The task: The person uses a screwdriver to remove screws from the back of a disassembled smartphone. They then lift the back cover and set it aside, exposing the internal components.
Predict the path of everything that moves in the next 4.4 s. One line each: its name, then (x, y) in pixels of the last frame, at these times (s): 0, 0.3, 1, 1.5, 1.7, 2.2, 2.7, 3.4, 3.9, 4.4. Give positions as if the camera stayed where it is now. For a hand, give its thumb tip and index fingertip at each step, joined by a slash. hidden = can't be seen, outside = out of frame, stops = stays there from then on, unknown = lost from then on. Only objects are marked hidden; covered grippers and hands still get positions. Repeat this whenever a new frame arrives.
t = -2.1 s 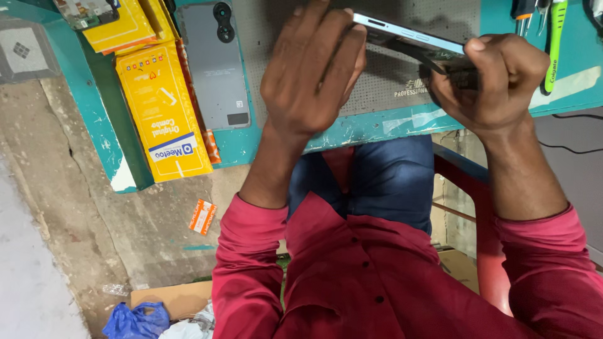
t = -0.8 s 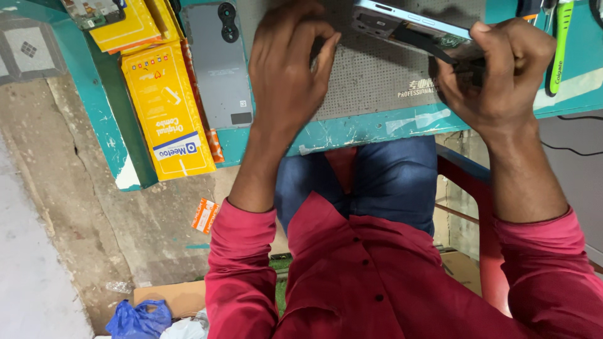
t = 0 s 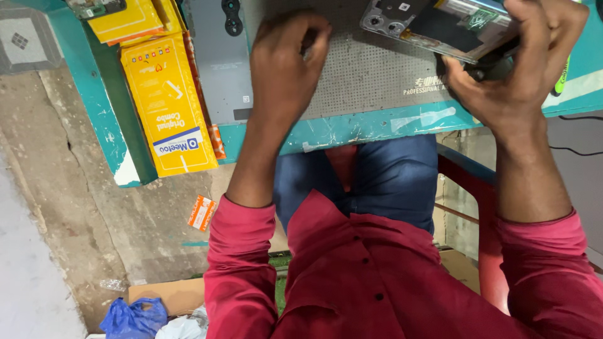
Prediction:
opened smartphone with exposed battery: (441, 24) (441, 25) (412, 76) (411, 69) (402, 76) stops
left hand: (324, 30)/(321, 26) (316, 23)/(316, 11) (310, 60)/(305, 31) (318, 38)/(315, 26) (322, 37)/(319, 32) (319, 35)/(313, 31) (299, 5)/outside (301, 25)/(296, 26) (310, 5)/outside (295, 0)/outside
right hand: (468, 58)/(508, 14) (463, 57)/(506, 6) (442, 111)/(433, 41) (437, 105)/(424, 32) (389, 45)/(382, 13) (358, 36)/(352, 27) outside (345, 41)/(346, 35) outside outside

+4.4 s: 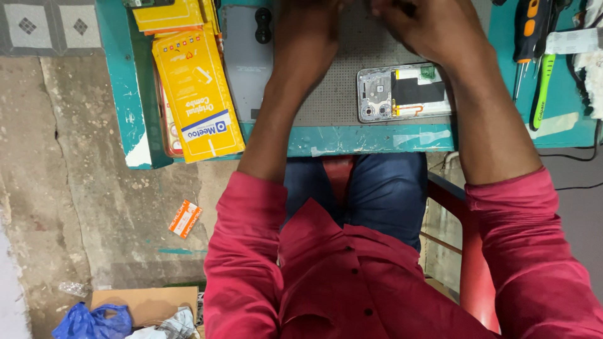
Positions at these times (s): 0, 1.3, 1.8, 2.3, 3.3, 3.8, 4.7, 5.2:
opened smartphone with exposed battery: (413, 92) (413, 92) (413, 92) (413, 92) (448, 58) (416, 73) (406, 83) (406, 83)
black and orange screwdriver: (528, 37) (528, 37) (528, 37) (528, 37) (528, 37) (528, 37) (566, 41) (480, 59)
left hand: (338, 11)/(344, 2) (342, 19)/(349, 8) (348, 14)/(354, 5) (346, 2)/(347, 3) (362, 112)/(353, 56) (369, 120)/(355, 51) (360, 120)/(351, 54) (361, 119)/(353, 58)

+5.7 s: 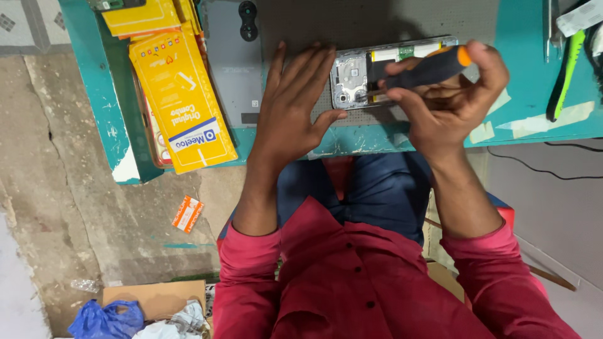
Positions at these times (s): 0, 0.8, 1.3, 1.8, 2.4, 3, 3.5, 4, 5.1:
black and orange screwdriver: (422, 73) (382, 91) (352, 96) (351, 89) (451, 68) (475, 91) (488, 82) (566, 71) (532, 103)
left hand: (345, 116)/(331, 52) (343, 118)/(332, 54) (338, 117)/(332, 84) (330, 108)/(332, 94) (333, 112)/(330, 109) (342, 117)/(334, 99) (334, 106)/(327, 88) (360, 137)/(344, 74) (357, 128)/(344, 58)
right hand: (391, 85)/(468, 48) (364, 101)/(415, 78) (339, 108)/(360, 81) (354, 105)/(363, 73) (419, 82)/(504, 42) (441, 103)/(518, 67) (451, 98)/(540, 63) (507, 90)/outside (480, 105)/(600, 102)

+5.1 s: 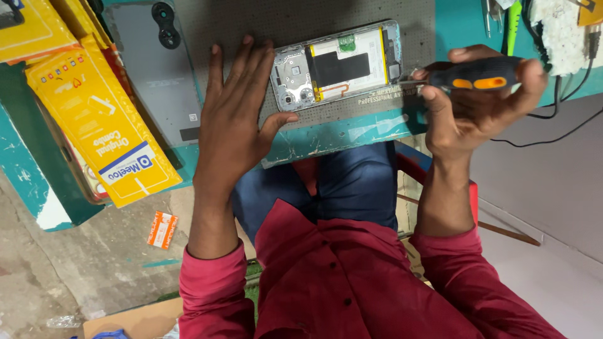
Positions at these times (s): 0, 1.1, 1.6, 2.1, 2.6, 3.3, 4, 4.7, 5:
opened smartphone with exposed battery: (336, 66) (336, 66) (336, 66) (336, 66) (336, 66) (336, 66) (326, 62) (317, 67) (321, 66)
black and orange screwdriver: (464, 77) (437, 76) (445, 64) (451, 64) (447, 67) (468, 58) (496, 49) (489, 51) (492, 56)
left hand: (299, 122)/(268, 48) (301, 121)/(267, 49) (301, 119)/(268, 49) (300, 121)/(265, 49) (300, 119)/(266, 49) (348, 119)/(341, 65) (377, 81)/(379, 74) (366, 72)/(357, 80) (362, 90)/(354, 101)
right hand: (423, 82)/(532, 69) (418, 89)/(462, 67) (396, 91)/(474, 59) (403, 98)/(489, 51) (402, 90)/(486, 56) (416, 83)/(512, 38) (449, 68)/(533, 20) (448, 69)/(505, 31) (442, 72)/(529, 33)

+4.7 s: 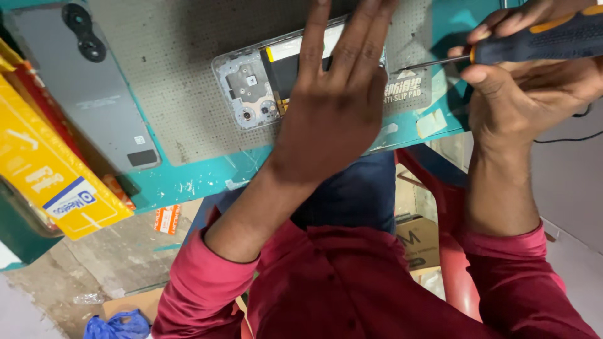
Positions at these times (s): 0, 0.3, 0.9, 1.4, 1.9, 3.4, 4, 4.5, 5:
opened smartphone with exposed battery: (297, 73) (302, 72) (306, 74) (306, 73) (313, 71) (313, 62) stops
black and orange screwdriver: (528, 43) (529, 53) (525, 72) (489, 117) (492, 116) (444, 84) (448, 95) (451, 80) (463, 91)
left hand: (356, 81)/(347, 88) (354, 101)/(344, 114) (369, 91)/(363, 103) (374, 96)/(356, 107) (357, 95)/(351, 107) (343, 97)/(341, 107) (346, 101)/(345, 104) (360, 102)/(351, 96) (376, 107)/(362, 89)
right hand: (467, 66)/(554, 14) (460, 68)/(589, 27) (464, 85)/(526, 46) (422, 111)/(544, 110) (426, 105)/(578, 126) (394, 105)/(499, 80) (388, 111)/(506, 89) (406, 103)/(511, 73) (411, 119)/(516, 79)

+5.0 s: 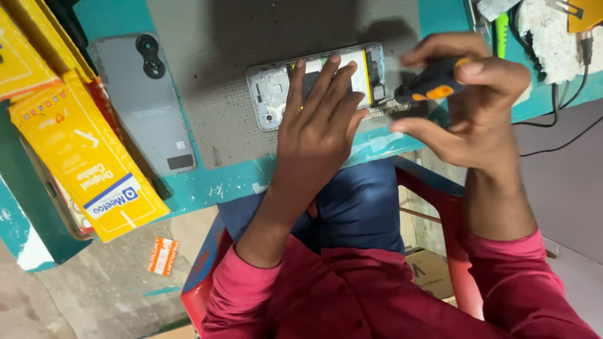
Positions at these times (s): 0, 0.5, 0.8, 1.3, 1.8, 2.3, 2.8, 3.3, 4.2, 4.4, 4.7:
black and orange screwdriver: (429, 83) (433, 73) (435, 82) (479, 62) (466, 82) (451, 90) (435, 95) (436, 80) stops
right hand: (395, 114)/(458, 63) (404, 105)/(467, 57) (393, 112)/(468, 63) (427, 82)/(548, 39) (410, 99)/(529, 72) (404, 103)/(503, 79) (421, 99)/(459, 84) (407, 95)/(468, 66) (404, 96)/(460, 60) (396, 100)/(462, 64) (394, 111)/(460, 69)

